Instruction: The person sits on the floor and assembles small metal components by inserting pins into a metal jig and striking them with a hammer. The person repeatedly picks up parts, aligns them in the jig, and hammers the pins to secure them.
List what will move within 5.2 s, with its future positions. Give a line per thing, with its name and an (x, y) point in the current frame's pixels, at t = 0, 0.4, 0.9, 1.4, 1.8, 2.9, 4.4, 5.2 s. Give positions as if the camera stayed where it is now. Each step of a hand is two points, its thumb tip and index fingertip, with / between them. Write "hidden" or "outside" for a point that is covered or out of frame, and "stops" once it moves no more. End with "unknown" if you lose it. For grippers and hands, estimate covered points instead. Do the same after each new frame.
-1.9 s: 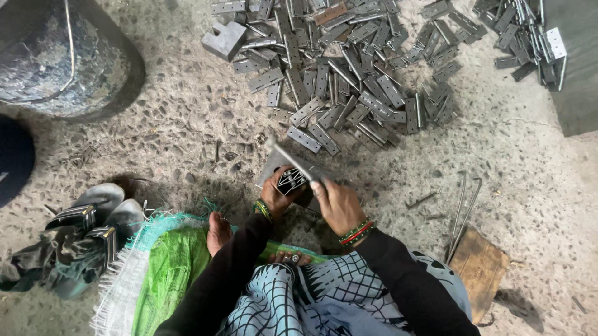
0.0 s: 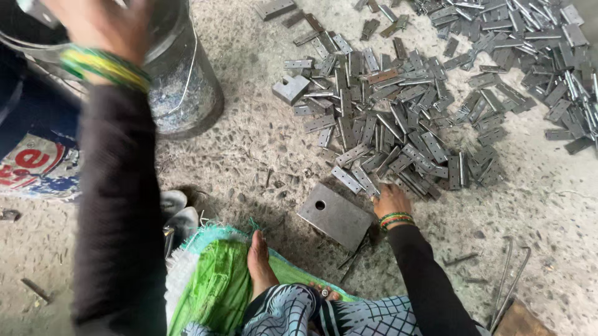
bundle of steel hinges: (365, 181) (371, 177) (340, 199) (320, 209) (309, 212) (299, 223) (298, 217) (291, 220)
right hand: (374, 200)/(382, 188) (372, 191)/(383, 180) (350, 203)/(356, 200) (332, 205)/(334, 189) (319, 222)/(324, 213) (338, 186)/(344, 181) (321, 218)/(329, 226) (360, 181)/(364, 175)

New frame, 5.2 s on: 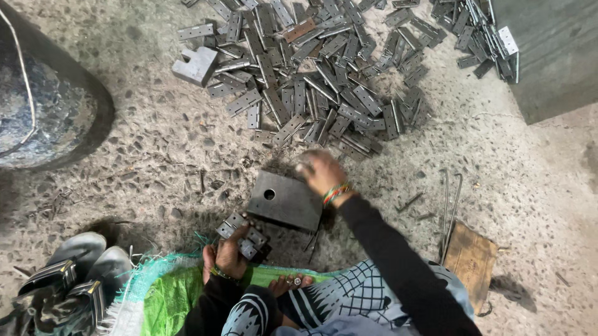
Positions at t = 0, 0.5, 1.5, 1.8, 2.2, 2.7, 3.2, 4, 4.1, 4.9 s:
bundle of steel hinges: (243, 237) (249, 246) (249, 241) (247, 238) (256, 234) (250, 241) (248, 243) (250, 243) (249, 245) (246, 234)
left hand: (239, 231)/(248, 224) (224, 241)/(244, 233) (253, 232)/(257, 228) (254, 233)/(246, 229) (246, 234)/(248, 227) (249, 236)/(251, 230) (251, 231)/(257, 228) (251, 233)/(258, 230) (251, 233)/(258, 229) (248, 229)/(251, 227)
right hand: (302, 174)/(304, 164) (345, 152)/(359, 137) (277, 231)/(283, 223) (274, 240)/(280, 229) (279, 223)/(281, 220) (360, 142)/(360, 118) (347, 168)/(352, 154) (296, 214)/(302, 196) (295, 213)/(302, 198) (264, 234)/(266, 218)

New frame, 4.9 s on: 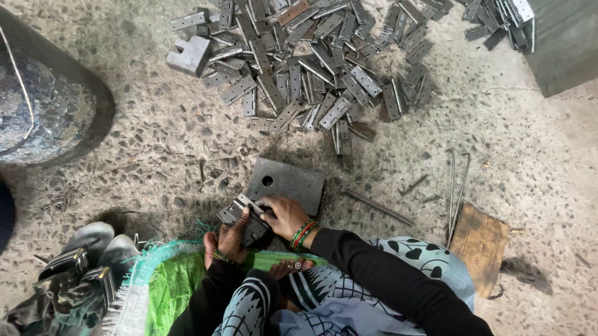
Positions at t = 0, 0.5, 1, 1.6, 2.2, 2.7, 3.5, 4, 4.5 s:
right hand: (260, 215)/(262, 200) (268, 209)/(265, 199) (340, 159)/(346, 159) (313, 154)/(309, 143) (318, 151)/(319, 129) (291, 191)/(295, 176) (288, 174)/(292, 181) (291, 176)/(288, 175) (262, 220)/(275, 207)

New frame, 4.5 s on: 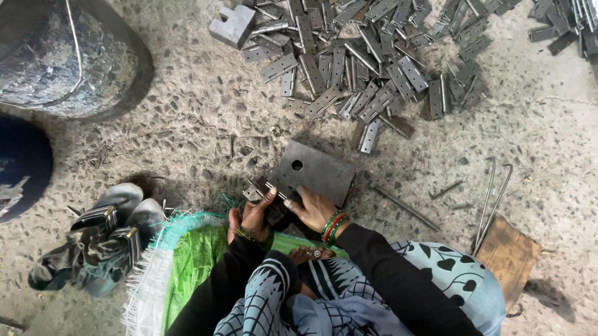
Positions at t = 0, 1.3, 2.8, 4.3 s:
right hand: (290, 202)/(302, 190) (348, 144)/(371, 134) (338, 169)/(334, 147) (286, 211)/(297, 187)

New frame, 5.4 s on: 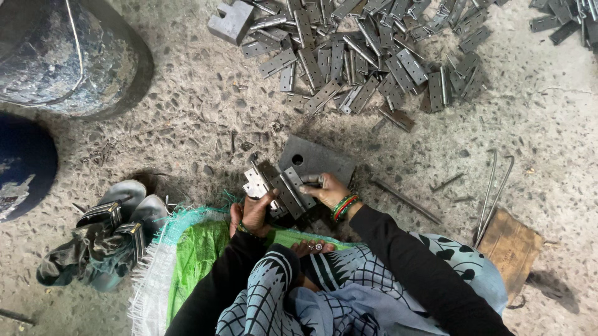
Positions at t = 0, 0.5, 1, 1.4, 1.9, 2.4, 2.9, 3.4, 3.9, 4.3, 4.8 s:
metal rod hammer: (404, 202) (404, 202) (404, 202) (404, 202) (404, 202) (404, 202) (388, 191) (393, 122) (337, 136) (323, 150) (322, 154)
bundle of steel hinges: (266, 185) (269, 182) (269, 181) (269, 183) (268, 185) (321, 167) (317, 165) (315, 164) stops
left hand: (275, 193)/(272, 181) (272, 188)/(273, 180) (271, 185)/(268, 187) (270, 187)/(274, 185) (273, 188)/(273, 180) (328, 182)/(320, 149) (325, 179)/(324, 156) (325, 177)/(323, 156) (324, 178)/(321, 157) stops
right hand: (300, 191)/(301, 185) (310, 170)/(313, 161) (323, 175)/(333, 153) (317, 181)/(326, 153) (282, 207)/(282, 187) (338, 180)/(339, 152) (401, 192)/(403, 185) (407, 146)/(401, 150) (358, 172)/(355, 176) (347, 171)/(347, 182) (346, 178)/(346, 173)

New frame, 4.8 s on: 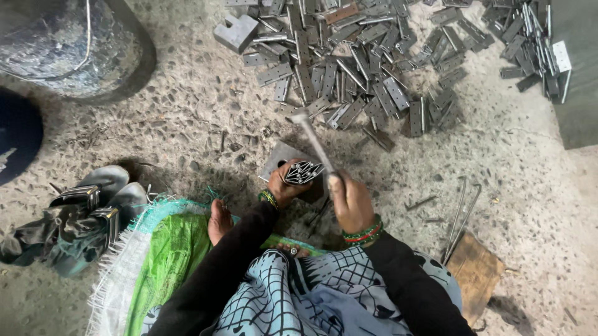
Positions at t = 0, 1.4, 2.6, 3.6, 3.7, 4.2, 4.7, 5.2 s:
metal rod hammer: (316, 145) (387, 168) (453, 185) stops
bundle of steel hinges: (303, 174) (282, 172) hidden hidden hidden hidden hidden hidden
small stack of steel hinges: hidden hidden (384, 130) (276, 188) (276, 192) (281, 191) (274, 197) (268, 208)
left hand: (310, 184)/(307, 164) (282, 171)/(282, 165) (294, 210)/(295, 200) (277, 189)/(281, 183) (276, 188)/(279, 180) (268, 190)/(274, 188) (268, 190)/(271, 189) (263, 196)/(263, 199)
right hand: (333, 182)/(334, 179) (381, 177)/(392, 183) (385, 143)/(396, 133) (288, 204)/(286, 185) (283, 207)/(287, 185) (290, 189)/(298, 188) (348, 111)/(351, 105) (403, 85)/(408, 78)

